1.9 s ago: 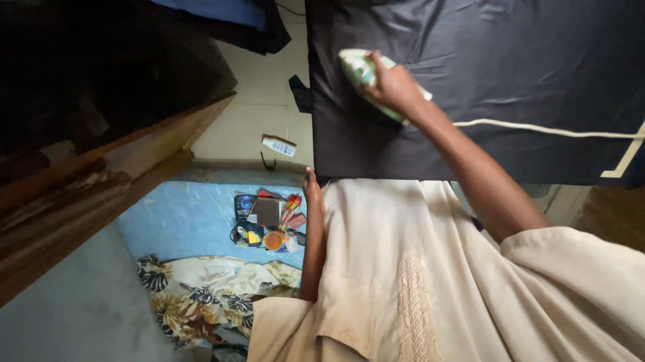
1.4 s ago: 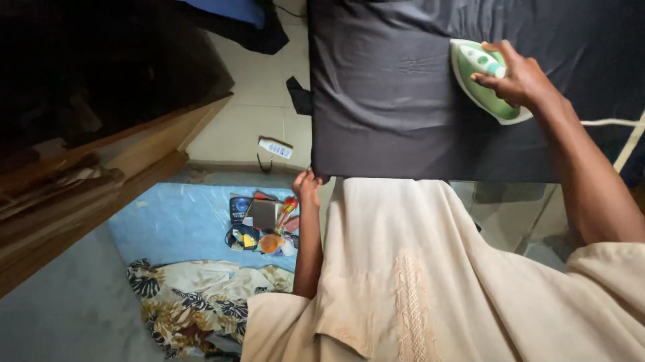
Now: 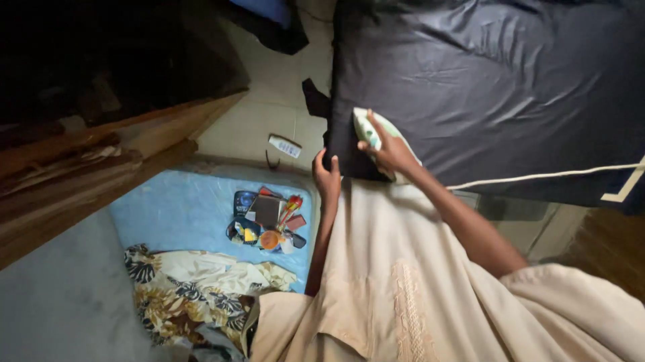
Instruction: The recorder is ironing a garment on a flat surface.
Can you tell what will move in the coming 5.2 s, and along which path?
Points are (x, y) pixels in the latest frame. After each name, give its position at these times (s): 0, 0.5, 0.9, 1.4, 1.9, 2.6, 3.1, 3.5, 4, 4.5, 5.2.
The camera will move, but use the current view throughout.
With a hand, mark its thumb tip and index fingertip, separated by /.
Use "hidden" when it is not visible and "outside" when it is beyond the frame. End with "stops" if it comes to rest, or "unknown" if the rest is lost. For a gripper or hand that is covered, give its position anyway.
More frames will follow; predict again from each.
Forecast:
green and white clothes iron: (383, 143) (383, 63) (419, 105) (400, 121) (389, 87) (428, 73) (353, 72) (421, 90) (455, 107) (393, 103) (448, 156)
left hand: (334, 157)/(323, 150) (342, 155)/(328, 143) (339, 150)/(333, 137) (343, 151)/(344, 144) (342, 150)/(345, 145) (341, 149)/(343, 145) (332, 148)/(336, 144) (342, 149)/(345, 146) (355, 147)/(357, 143) (348, 152)/(351, 149) (360, 144)/(363, 140)
right hand: (361, 148)/(371, 113) (368, 44)/(396, 12) (414, 86)/(443, 63) (389, 109)/(415, 79) (371, 79)/(388, 40) (405, 94)/(403, 51) (329, 88)/(332, 56) (396, 100)/(403, 77) (429, 112)/(440, 88) (368, 122)/(368, 96) (420, 169)/(427, 145)

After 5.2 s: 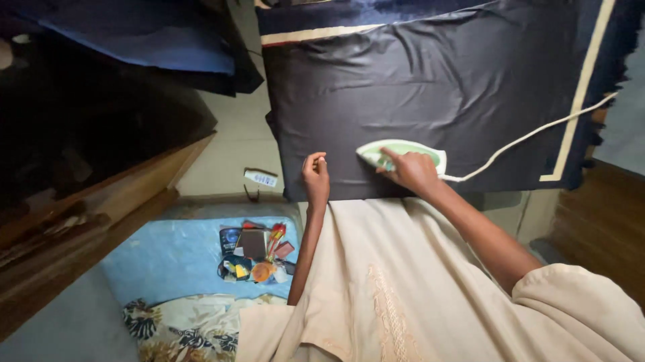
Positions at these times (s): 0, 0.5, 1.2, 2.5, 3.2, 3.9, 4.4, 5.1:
green and white clothes iron: (403, 158) (466, 74) (499, 166) (375, 144) (523, 64) (582, 23) (477, 64) (517, 154)
left hand: (321, 157)/(323, 153) (352, 152)/(355, 149) (363, 149)/(365, 147) (341, 165)/(344, 163) (415, 139)/(422, 138) (418, 142)/(424, 138) (408, 144)/(415, 141) (389, 164)/(396, 164)
right hand: (380, 173)/(383, 150) (449, 63)/(473, 43) (490, 149)/(511, 143) (353, 160)/(353, 136) (508, 55)/(531, 32) (569, 4)/outside (447, 59)/(473, 33) (492, 166)/(500, 139)

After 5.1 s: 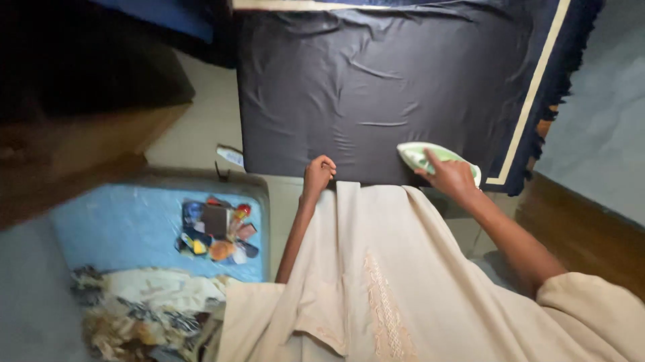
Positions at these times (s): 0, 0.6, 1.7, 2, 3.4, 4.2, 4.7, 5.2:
green and white clothes iron: (438, 164) (373, 92) (322, 89) (386, 133) (485, 37) (508, 100) (519, 3) (518, 12)
left hand: (328, 165)/(334, 166) (348, 154)/(348, 151) (335, 164)/(325, 160) (336, 163)/(331, 155) (395, 147)/(385, 135) (392, 142)/(391, 137) (396, 145)/(395, 143) (400, 141)/(399, 140)
right hand: (417, 173)/(425, 149) (345, 107)/(349, 81) (288, 126)/(281, 101) (351, 166)/(344, 140) (468, 39)/(490, 14) (523, 110)/(536, 79) (552, 24)/outside (550, 32)/(576, 18)

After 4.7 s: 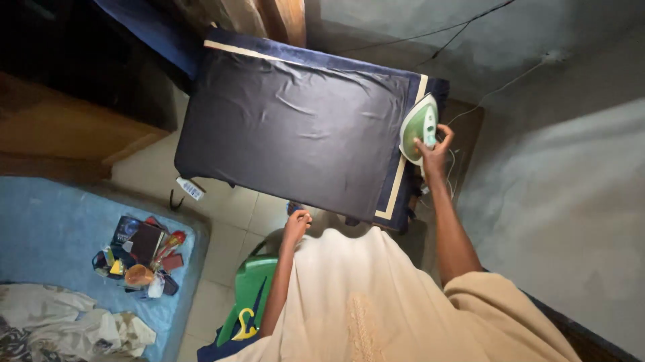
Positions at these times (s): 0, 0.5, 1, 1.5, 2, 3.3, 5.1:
green and white clothes iron: (419, 129) (420, 135) (420, 144) (412, 149) stops
dark satin garment: (292, 133) (292, 133) (292, 133) (292, 133) (292, 133) (321, 145) (296, 98)
left hand: (309, 212)/(310, 210) (313, 209)/(314, 209) (311, 206)/(312, 206) (287, 202)/(288, 200) (199, 129)/(202, 127) (263, 52)/(262, 51) (278, 3)/(283, 4)
right hand: (415, 139)/(439, 125) (418, 146)/(435, 141) (414, 156)/(431, 146) (383, 198)/(392, 191) (266, 191)/(267, 184) (274, 182)/(271, 173) (313, 214)/(317, 209)

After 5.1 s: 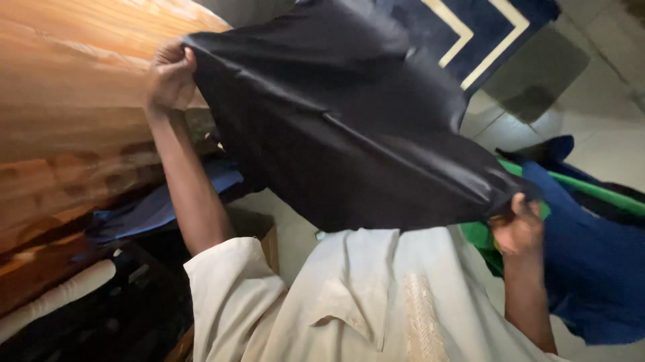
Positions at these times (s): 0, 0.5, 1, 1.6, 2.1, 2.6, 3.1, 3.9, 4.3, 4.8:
dark satin garment: (348, 126) (403, 85) (385, 62) (390, 32) (374, 15) (343, 2) (343, 2) (312, 37) (308, 30) hidden
right hand: (517, 195)/(509, 178) outside (559, 120)/(561, 102) (573, 52)/(572, 44) outside outside outside outside outside outside

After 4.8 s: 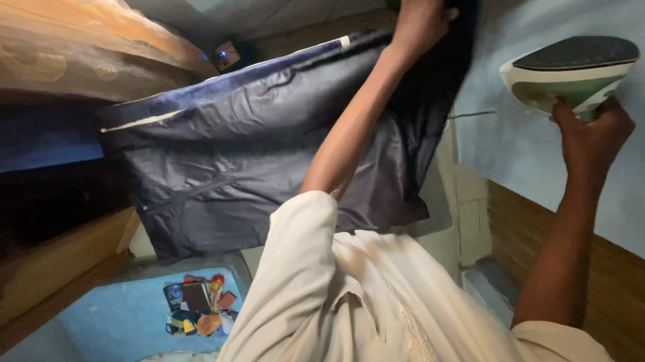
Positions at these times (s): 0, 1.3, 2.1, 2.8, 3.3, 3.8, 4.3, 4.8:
green and white clothes iron: (569, 75) (509, 85) (480, 104) (413, 151) (365, 203) (349, 230) (327, 233) (327, 233)
dark satin garment: hidden (286, 150) (266, 154) (274, 175) (274, 175) (274, 175) (310, 172) (305, 166)
right hand: (556, 108)/(576, 95) (508, 113)/(520, 104) (483, 129)/(498, 121) (426, 170)/(439, 163) (381, 207)/(381, 193) (364, 232)/(365, 219) (349, 243)/(352, 229) (347, 241)/(349, 223)

